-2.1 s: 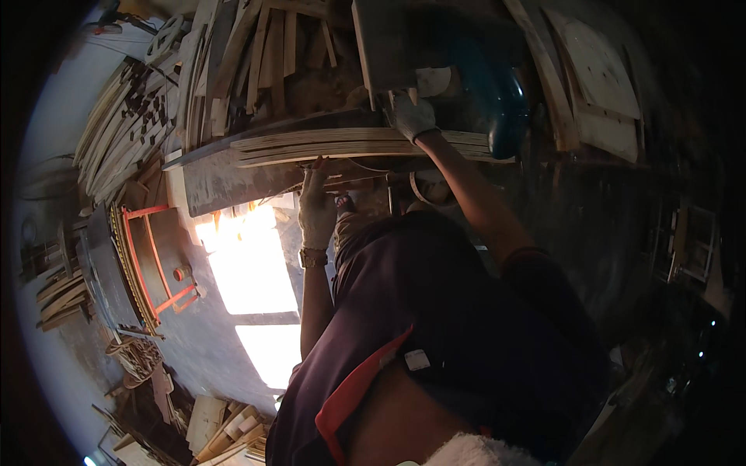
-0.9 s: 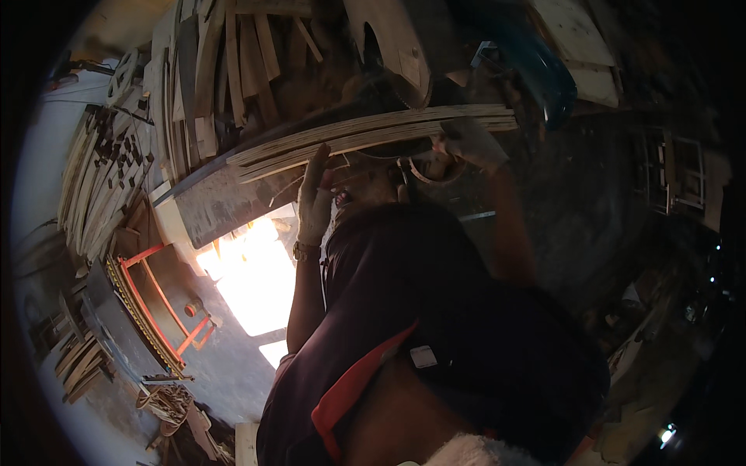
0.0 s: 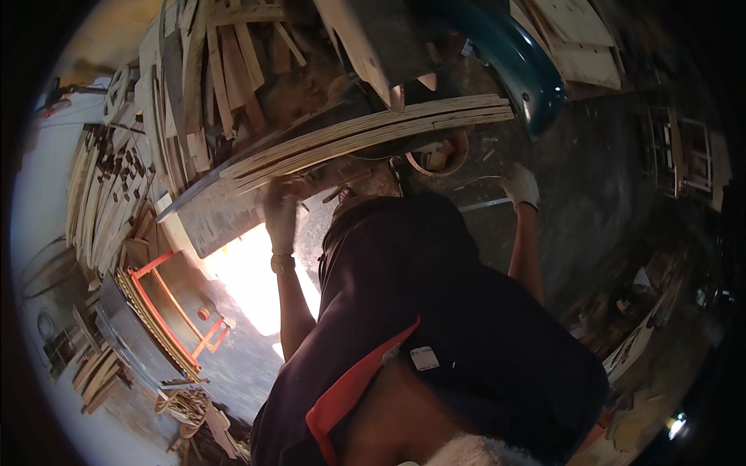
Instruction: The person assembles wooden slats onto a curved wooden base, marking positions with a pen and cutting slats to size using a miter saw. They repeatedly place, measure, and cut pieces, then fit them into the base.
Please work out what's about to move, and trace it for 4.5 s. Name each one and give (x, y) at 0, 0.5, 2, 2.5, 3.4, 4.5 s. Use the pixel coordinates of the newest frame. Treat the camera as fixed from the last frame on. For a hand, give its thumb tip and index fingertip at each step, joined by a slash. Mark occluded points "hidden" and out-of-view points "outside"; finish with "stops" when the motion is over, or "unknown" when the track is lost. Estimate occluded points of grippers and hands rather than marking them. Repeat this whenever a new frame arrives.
bundle of curved wooden slats: (367, 129) (354, 131) (343, 115) (341, 112) (345, 111) (347, 117)
left hand: (296, 185)/(292, 172) (249, 167)/(236, 173) (241, 162)/(235, 168) (237, 166)/(229, 175) (236, 164)/(231, 178) (246, 162)/(226, 181)
right hand: (499, 178)/(510, 173) (511, 92)/(510, 86) (484, 68)/(490, 63) (488, 68)/(496, 64) (496, 76)/(499, 70) (494, 79)/(497, 70)

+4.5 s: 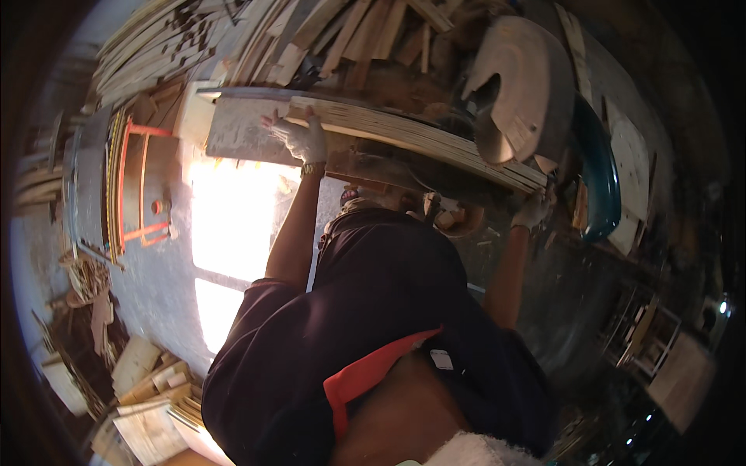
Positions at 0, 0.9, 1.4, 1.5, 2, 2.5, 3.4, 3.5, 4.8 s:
bundle of curved wooden slats: (422, 136) (428, 136) (419, 131) (422, 130) (423, 130) (421, 135) (440, 135) stops
single curved wooden slat: hidden hidden hidden hidden hidden hidden (433, 162) (434, 162) (486, 243)
teal miter saw: (542, 111) (542, 111) (543, 102) (531, 98) (511, 98) (545, 107) stops
left hand: (317, 106)/(288, 107) (397, 142)/(392, 107) (412, 144)/(410, 111) (414, 144)/(414, 112) (422, 147)/(419, 113) (399, 159)/(412, 136) (377, 153)/(376, 152) (378, 153)/(376, 153) (395, 236)/(395, 225)
right hand: (543, 188)/(548, 183) (554, 184)/(564, 186) (648, 210)/(648, 197) (659, 208)/(656, 192) (673, 201)/(655, 183) (579, 220)/(563, 206) (486, 188)/(465, 177) (486, 189)/(466, 177) (470, 250)/(478, 235)

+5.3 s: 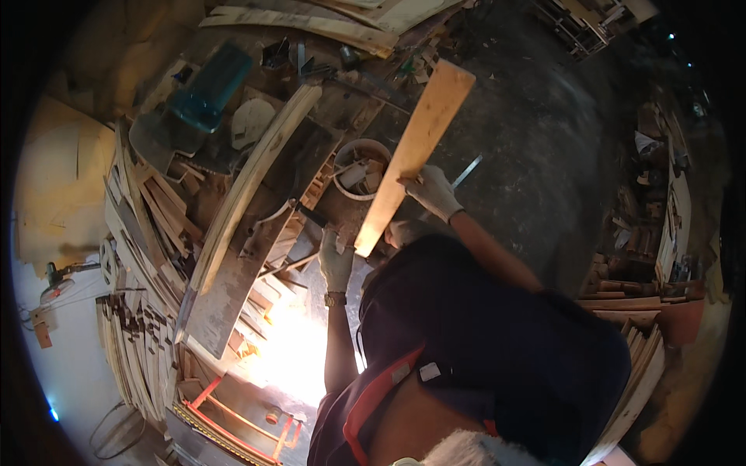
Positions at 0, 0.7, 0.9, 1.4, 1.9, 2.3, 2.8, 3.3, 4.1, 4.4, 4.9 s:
single curved wooden slat: (414, 151) (483, 101) (507, 80) (543, 58) (514, 30) (459, 20) outside (401, 15) (361, 65) (373, 58) (407, 39)
left hand: (355, 238)/(342, 227) (440, 123)/(432, 109) (465, 111)/(458, 100) (471, 80)/(466, 74) outside/(434, 6) (379, 4)/(380, 11) (375, 29)/(369, 31) (360, 33)/(365, 35) (326, 82)/(327, 82) (346, 72)/(343, 77) (395, 43)/(392, 53)
right hand: (400, 184)/(405, 177) (490, 118)/(493, 117) (510, 101)/(509, 96) (543, 58)/(539, 56) (543, 17)/(535, 18) outside outside outside/(412, 2) outside/(413, 2) outside outside

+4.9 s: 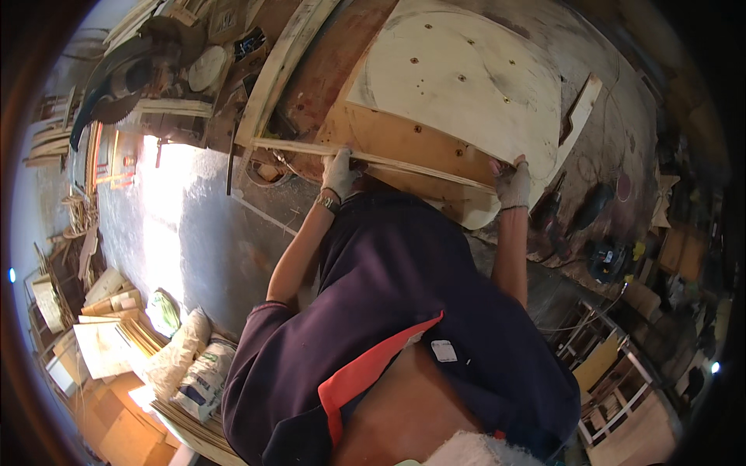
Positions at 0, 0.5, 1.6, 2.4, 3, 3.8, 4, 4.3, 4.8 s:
single curved wooden slat: (375, 161) (382, 146) (409, 162) (413, 161) (416, 161) (416, 161) (416, 160) (415, 160) (401, 155)
curved plywood panel with holes: (464, 82) (468, 101) (473, 118) stops
left hand: (349, 148)/(344, 149) (351, 133)/(348, 147) (335, 119)/(320, 128) (331, 133)/(329, 123) (331, 131)/(325, 123) (333, 129)/(338, 113) (331, 129)/(334, 120) (330, 127)/(336, 119) (336, 135)/(350, 117)
right hand: (525, 154)/(507, 150) (527, 177)/(508, 174) (547, 220)/(537, 221) (532, 199)/(524, 196) stops

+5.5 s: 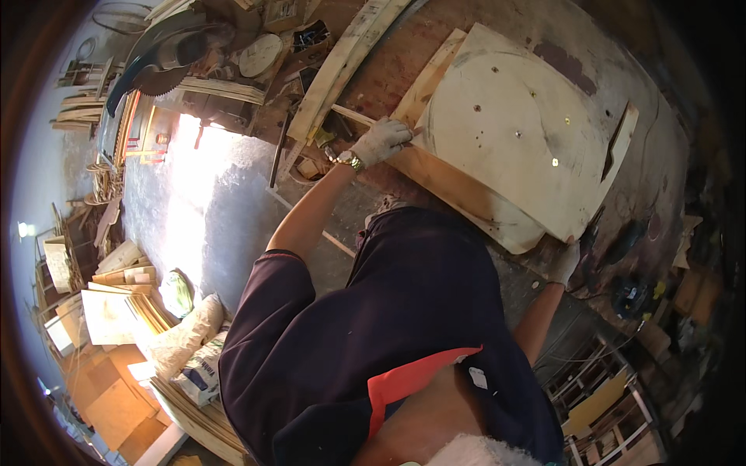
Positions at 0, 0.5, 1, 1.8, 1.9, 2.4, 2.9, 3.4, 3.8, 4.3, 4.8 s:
blue and white marker pen: hidden hidden hidden hidden (686, 295) (446, 202) (453, 195) (456, 114) (423, 116) (425, 114) (451, 103)
blue pen cap: hidden hidden hidden hidden hidden hidden (447, 183) (460, 184) (463, 186) (463, 188) (460, 176)
left hand: (403, 146)/(414, 136) (410, 143)/(421, 128) (443, 179)/(449, 154) (454, 174)/(454, 156) (450, 171)/(452, 154) (444, 166)/(441, 159) (453, 169)/(448, 161) (464, 169)/(458, 159) (462, 175)/(461, 166) (463, 176)/(461, 168) (457, 169)/(458, 159)
right hand: (573, 234)/(569, 227) (621, 225)/(628, 237) outside outside/(645, 458) (696, 202)/(685, 152) (439, 175)/(432, 188) (456, 198)/(465, 202) (441, 111)/(445, 118) (414, 117)/(424, 124) (416, 117)/(431, 123) (439, 96)/(443, 103)

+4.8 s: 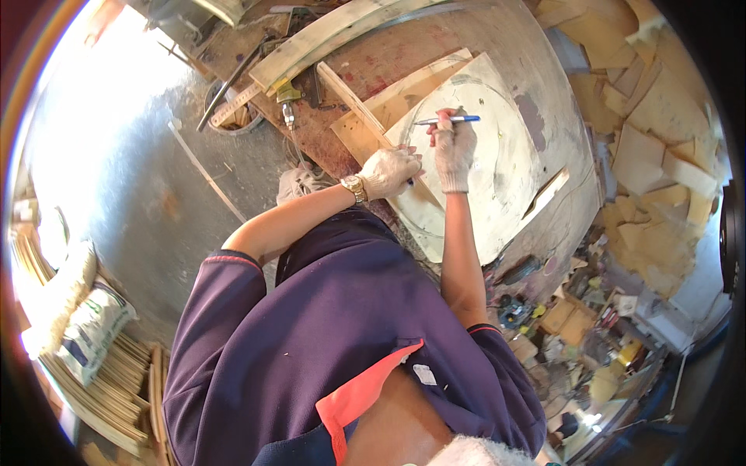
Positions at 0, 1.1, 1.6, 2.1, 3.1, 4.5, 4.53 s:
single curved wooden slat: (396, 151) (403, 155) (399, 148) (378, 188) (106, 124) (129, 15) (133, 15)
blue and white marker pen: (448, 120) (440, 193) (395, 205) (369, 255) hidden hidden hidden
blue pen cap: (410, 182) (409, 189) (371, 194) (351, 236) hidden hidden hidden
left hand: (411, 175)/(415, 165) (400, 195)/(398, 188) (374, 158)/(376, 138) (332, 164)/(329, 149) (85, 157)/(81, 146) unknown
right hand: (442, 110)/(437, 116) (434, 186)/(424, 190) (401, 199)/(386, 201) (375, 251)/(364, 246) unknown

